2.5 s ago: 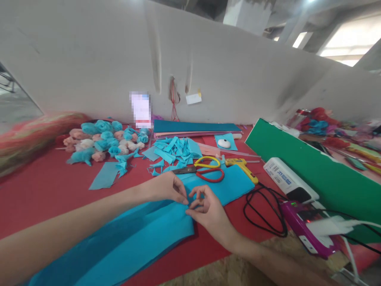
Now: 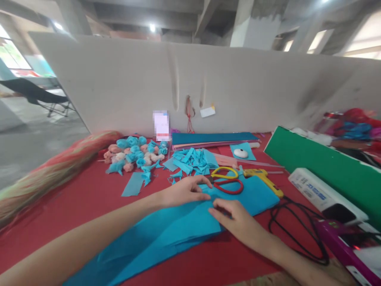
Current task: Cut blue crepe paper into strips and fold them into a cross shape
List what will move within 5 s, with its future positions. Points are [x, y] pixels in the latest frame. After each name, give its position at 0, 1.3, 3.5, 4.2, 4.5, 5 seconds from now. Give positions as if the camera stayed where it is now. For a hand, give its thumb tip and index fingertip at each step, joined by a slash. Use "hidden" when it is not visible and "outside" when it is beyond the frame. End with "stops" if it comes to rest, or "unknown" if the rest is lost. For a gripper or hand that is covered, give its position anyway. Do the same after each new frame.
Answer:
long blue crepe paper strip: [193, 220] [193, 220] [176, 223] [157, 231] [159, 231] [163, 232]
short blue crepe paper piece: [161, 237] [199, 205] [205, 167] stops
left hand: [213, 199]/[211, 191] [160, 218]/[158, 225] [155, 251]/[181, 237] [130, 252]/[147, 238] [126, 264]/[141, 259] [112, 270]/[137, 251]
right hand: [209, 210]/[220, 219] [236, 167]/[241, 178] [226, 189]/[221, 179] [228, 181]/[225, 173] [221, 216]/[212, 210] [244, 232]/[216, 222]

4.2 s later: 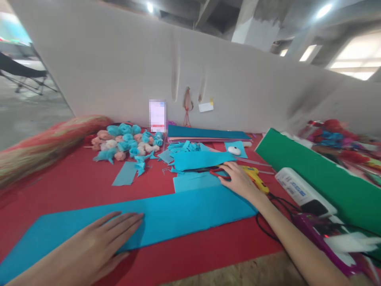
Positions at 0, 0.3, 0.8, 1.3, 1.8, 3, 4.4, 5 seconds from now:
long blue crepe paper strip: [152, 221] [157, 220] [160, 221] [160, 220] [116, 218] [105, 218] [120, 213] [125, 214]
scissors with red and yellow handles: [213, 169] [213, 169] [213, 169] [213, 169] [213, 169] [209, 166] [250, 208] [239, 216]
left hand: [120, 242]/[139, 229] [117, 254]/[133, 249] [100, 261]/[128, 242] unknown
right hand: [222, 176]/[219, 168] [214, 208]/[205, 202] [234, 222]/[209, 213] [235, 188]/[223, 185] [192, 193]/[185, 193] [223, 171]/[210, 162] [265, 209]/[246, 191] [258, 217]/[234, 202]

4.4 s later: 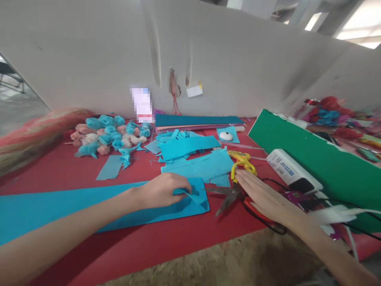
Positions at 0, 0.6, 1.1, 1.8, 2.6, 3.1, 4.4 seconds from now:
scissors with red and yellow handles: [236, 191] [225, 199] [226, 202] [230, 204] [230, 207] [228, 210] [219, 215]
left hand: [186, 196]/[191, 196] [192, 184]/[191, 181] [184, 202]/[198, 189] stops
right hand: [251, 191]/[232, 175] [244, 199]/[222, 187] [245, 200]/[220, 189] [246, 200]/[229, 194] [240, 206]/[227, 196] [235, 204]/[231, 206] [228, 213]/[223, 206]

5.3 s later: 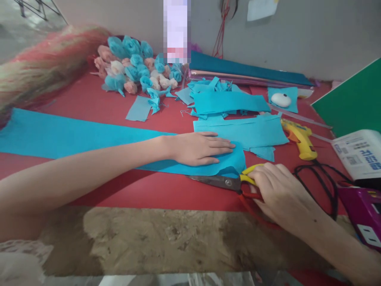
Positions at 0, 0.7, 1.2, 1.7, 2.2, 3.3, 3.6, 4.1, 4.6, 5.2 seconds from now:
long blue crepe paper strip: [125, 147] [124, 148] [124, 148] [136, 149] [140, 158] [145, 159] [145, 159] [144, 159] [146, 158] [153, 159]
scissors with red and yellow handles: [239, 184] [226, 180] [227, 183] [236, 183] [259, 183] [246, 183] [249, 187] [233, 182] [240, 188] [232, 183]
left hand: [219, 164]/[233, 153] [219, 163]/[234, 153] [220, 163]/[235, 153] [187, 161]/[208, 156] [195, 169]/[212, 159] [197, 168]/[212, 159] [196, 167]/[213, 160] [197, 166]/[213, 160] [197, 166]/[213, 160] [200, 164]/[216, 158]
right hand: [255, 183]/[250, 181] [241, 185]/[235, 175] [239, 182]/[238, 182] [250, 184]/[244, 178] [275, 188]/[264, 169] [262, 179]/[253, 174] [267, 192]/[257, 177] [249, 183]/[240, 172] [257, 191]/[248, 181] [245, 190]/[240, 179]

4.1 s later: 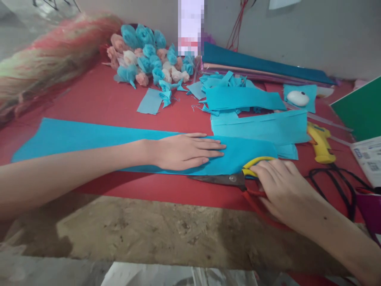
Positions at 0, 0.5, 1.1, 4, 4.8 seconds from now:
long blue crepe paper strip: [155, 152] [156, 151] [163, 152] [161, 155] [164, 155]
scissors with red and yellow handles: [243, 180] [250, 187] [242, 181] hidden [229, 179]
left hand: [208, 162]/[224, 157] [208, 162]/[224, 157] [211, 160]/[227, 155] [185, 153]/[202, 149] [185, 152]/[203, 149]
right hand: [261, 182]/[252, 171] [269, 191]/[259, 180] [256, 189]/[250, 178] unknown

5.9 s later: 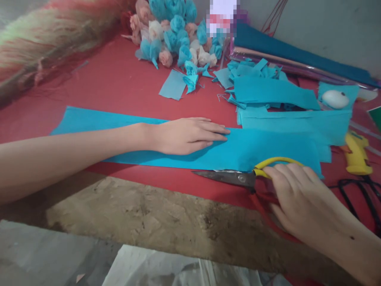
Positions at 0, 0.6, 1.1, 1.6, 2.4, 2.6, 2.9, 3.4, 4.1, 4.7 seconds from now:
long blue crepe paper strip: [186, 145] [187, 146] [178, 145] [197, 148] [195, 153] [196, 153] [199, 154] [207, 154] [219, 155] [221, 154]
scissors with red and yellow handles: [253, 180] [247, 182] [238, 180] [260, 183] [257, 183] [257, 182] [261, 185] [257, 184] [244, 182] [252, 192]
left hand: [212, 144]/[228, 143] [211, 143]/[227, 142] [210, 144]/[226, 138] [201, 150]/[232, 150] [207, 159]/[230, 157] stops
right hand: [272, 191]/[262, 172] [269, 183]/[256, 177] [258, 187]/[249, 173] [283, 193]/[266, 176] [285, 191]/[265, 170] [283, 184]/[261, 169] [286, 182]/[264, 176] [279, 194]/[262, 174] [272, 177]/[250, 173] [283, 204]/[264, 183]

